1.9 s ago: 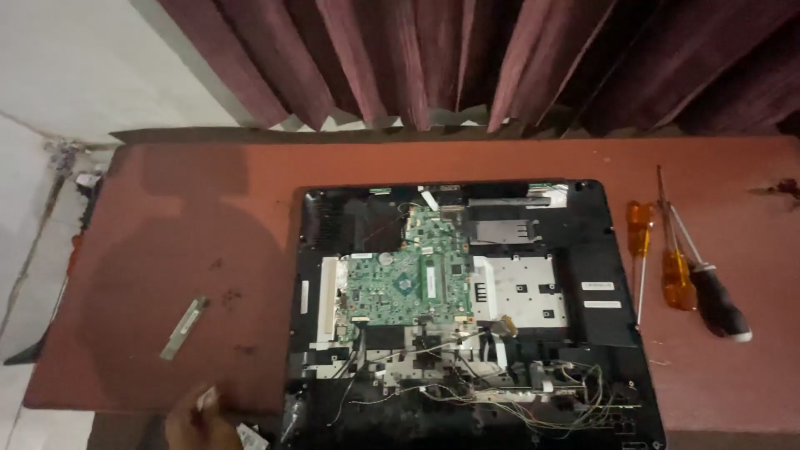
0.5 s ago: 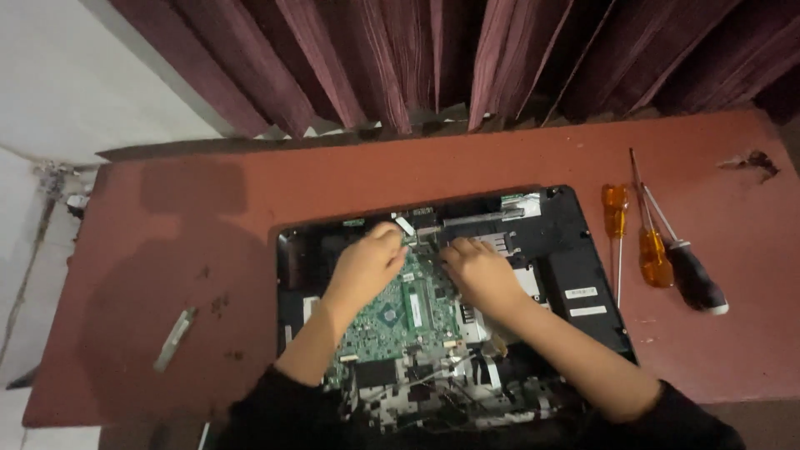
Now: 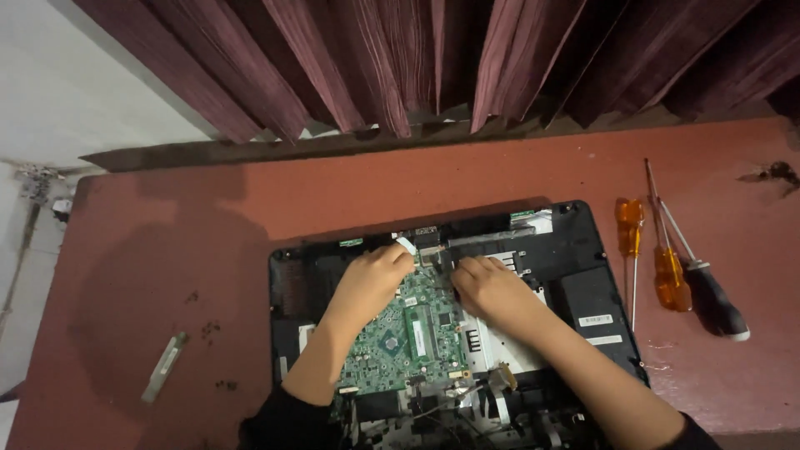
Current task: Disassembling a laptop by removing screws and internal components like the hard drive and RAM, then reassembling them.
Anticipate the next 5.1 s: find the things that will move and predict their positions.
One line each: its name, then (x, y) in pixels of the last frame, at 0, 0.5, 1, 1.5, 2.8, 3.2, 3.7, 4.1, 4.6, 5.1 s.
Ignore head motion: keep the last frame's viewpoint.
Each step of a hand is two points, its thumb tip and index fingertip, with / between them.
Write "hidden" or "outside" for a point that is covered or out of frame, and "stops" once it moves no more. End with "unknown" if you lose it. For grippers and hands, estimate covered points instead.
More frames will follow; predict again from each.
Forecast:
long screwdriver with orange handle and silver shaft: (631, 244) (631, 244) (631, 244) (650, 205) (601, 248) (601, 245) (601, 246) (587, 252) stops
left hand: (389, 268)/(400, 274) (394, 249)/(365, 255) (417, 300)/(436, 268) (412, 310)/(406, 285) (421, 292)/(421, 271) (424, 297)/(426, 276) (428, 296)/(429, 275) (429, 294)/(431, 275) (401, 276)/(414, 275) (406, 286)/(419, 288)
right hand: (465, 296)/(462, 286) (500, 318)/(492, 319) (644, 291)/(655, 304) (667, 284)/(660, 301) (494, 269)/(500, 270) (491, 270)/(497, 269) (494, 271)/(499, 267) (493, 277)/(497, 272) stops

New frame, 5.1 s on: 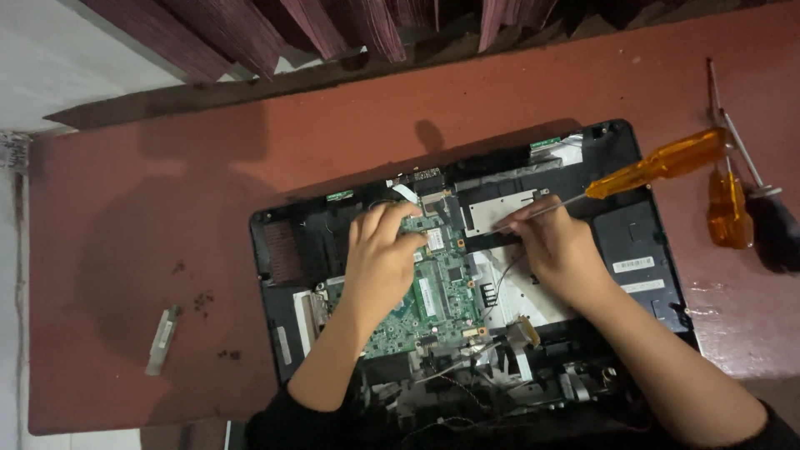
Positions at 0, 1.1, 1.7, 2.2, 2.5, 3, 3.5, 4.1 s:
long screwdriver with orange handle and silver shaft: (622, 180) (265, 275) (185, 217) (208, 206) (232, 224) (214, 215) (355, 196) (613, 217)
left hand: (409, 243)/(424, 244) outside/(287, 422) (352, 440)/(330, 414) (348, 405)/(322, 383) (355, 356)/(359, 348) (338, 396)/(314, 359) (327, 415)/(300, 381) outside/(294, 403)
right hand: (508, 226)/(511, 217) (238, 348)/(241, 346) (155, 265)/(161, 271) (174, 252)/(175, 257) (194, 248)/(190, 251) (151, 249)/(164, 245) (288, 237)/(294, 232) (505, 227)/(515, 300)

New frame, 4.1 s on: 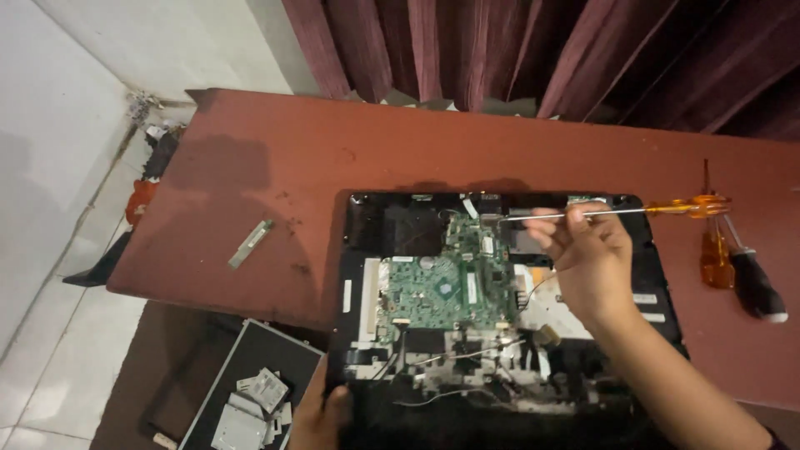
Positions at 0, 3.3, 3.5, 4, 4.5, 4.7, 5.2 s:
long screwdriver with orange handle and silver shaft: (644, 210) (307, 139) (341, 114) (571, 201) (628, 268) (614, 267) (714, 296)
left hand: (342, 385)/(329, 351) (372, 368)/(373, 406) (365, 376)/(364, 357) (378, 313)/(372, 286) (530, 300)/(530, 277) (525, 295)/(529, 288) (501, 292)/(496, 289)
right hand: (571, 212)/(567, 260) (270, 167)/(274, 170) (288, 141)/(295, 143) (501, 226)/(499, 228) (575, 277)/(571, 280) (566, 278)/(562, 279) (587, 295)/(584, 290)

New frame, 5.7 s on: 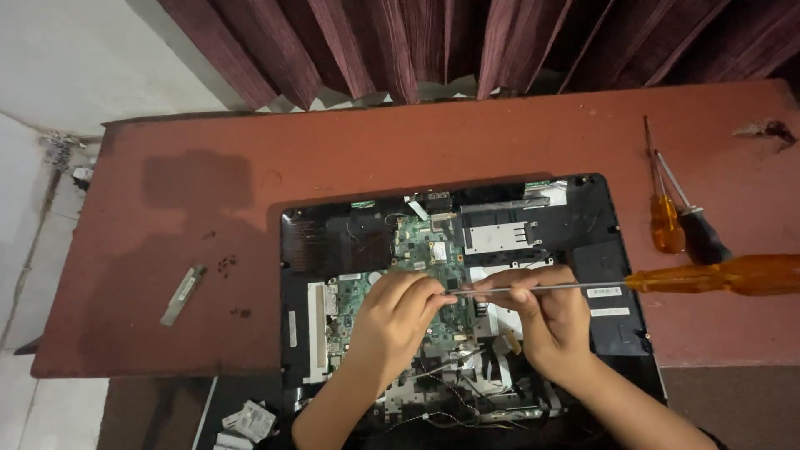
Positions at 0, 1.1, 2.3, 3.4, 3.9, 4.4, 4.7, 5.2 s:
long screwdriver with orange handle and silver shaft: (650, 281) (637, 244) (571, 188) (508, 264) (508, 235) (501, 247) (504, 249) (480, 242)
left hand: (453, 298)/(441, 296) (443, 292)/(445, 277) (404, 242)/(422, 246) (405, 247)/(423, 249) (429, 260)/(427, 258) (434, 259)/(430, 257) (429, 248)/(422, 261) (431, 249)/(440, 255)
right hand: (520, 291)/(505, 282) (524, 269)/(520, 266) (482, 224)/(480, 224) (456, 264)/(444, 260) (438, 250)/(454, 258) (443, 259)/(446, 253) (459, 261)/(451, 261) (451, 249)/(445, 250)

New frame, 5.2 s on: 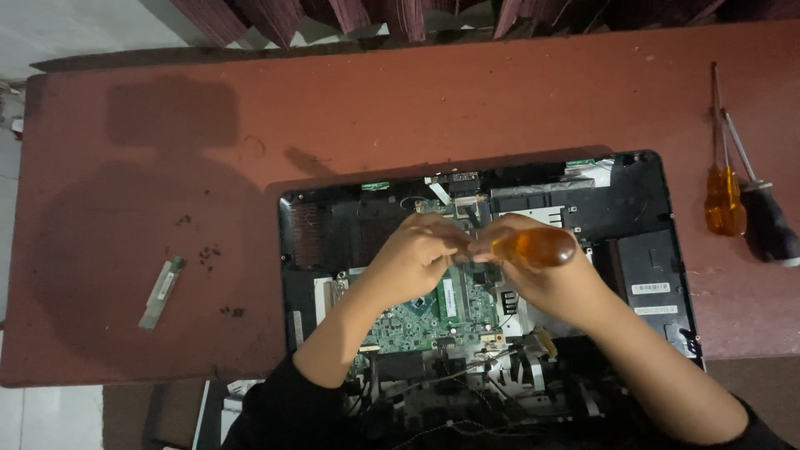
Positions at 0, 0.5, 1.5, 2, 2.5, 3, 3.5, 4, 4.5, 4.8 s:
long screwdriver with orange handle and silver shaft: (525, 247) (529, 256) (498, 290) (516, 241) (507, 288) (528, 254) (507, 263) (691, 204) (747, 247) (762, 198)
left hand: (460, 251)/(472, 260) (459, 241)/(478, 256) (465, 256)/(466, 257) (468, 261)/(467, 258) (465, 255)/(467, 262) (466, 251)/(472, 255) (453, 242)/(472, 256) (450, 248)/(461, 242) (444, 253)/(461, 241) (435, 258)/(459, 251)
right hand: (488, 254)/(481, 256) (493, 261)/(481, 260) (501, 293)/(519, 293) (479, 251)/(558, 203) (523, 308)/(497, 232) (493, 252)/(566, 256) (451, 267)/(481, 234) (530, 225)/(517, 235) (634, 188)/(592, 156) (635, 167)/(589, 167)

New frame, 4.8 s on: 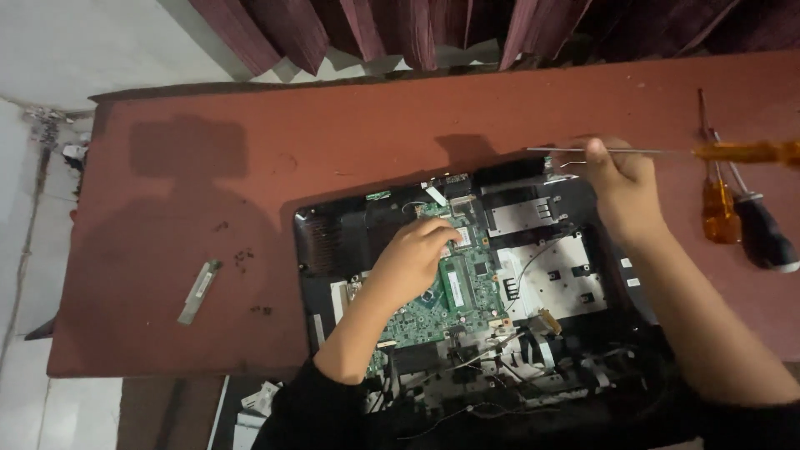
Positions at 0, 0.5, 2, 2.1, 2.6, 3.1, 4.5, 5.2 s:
long screwdriver with orange handle and silver shaft: (700, 153) (639, 109) (255, 151) (260, 156) (271, 122) (497, 138) (566, 168) (586, 167)
left hand: (438, 251)/(458, 242) (408, 214)/(391, 177) unknown
right hand: (592, 141)/(559, 151) (542, 116)/(520, 132) (209, 192)/(212, 197) (210, 194)/(210, 196) (204, 177)/(195, 184) (431, 169)/(418, 197) (499, 190)/(477, 205) (514, 183)/(498, 192)

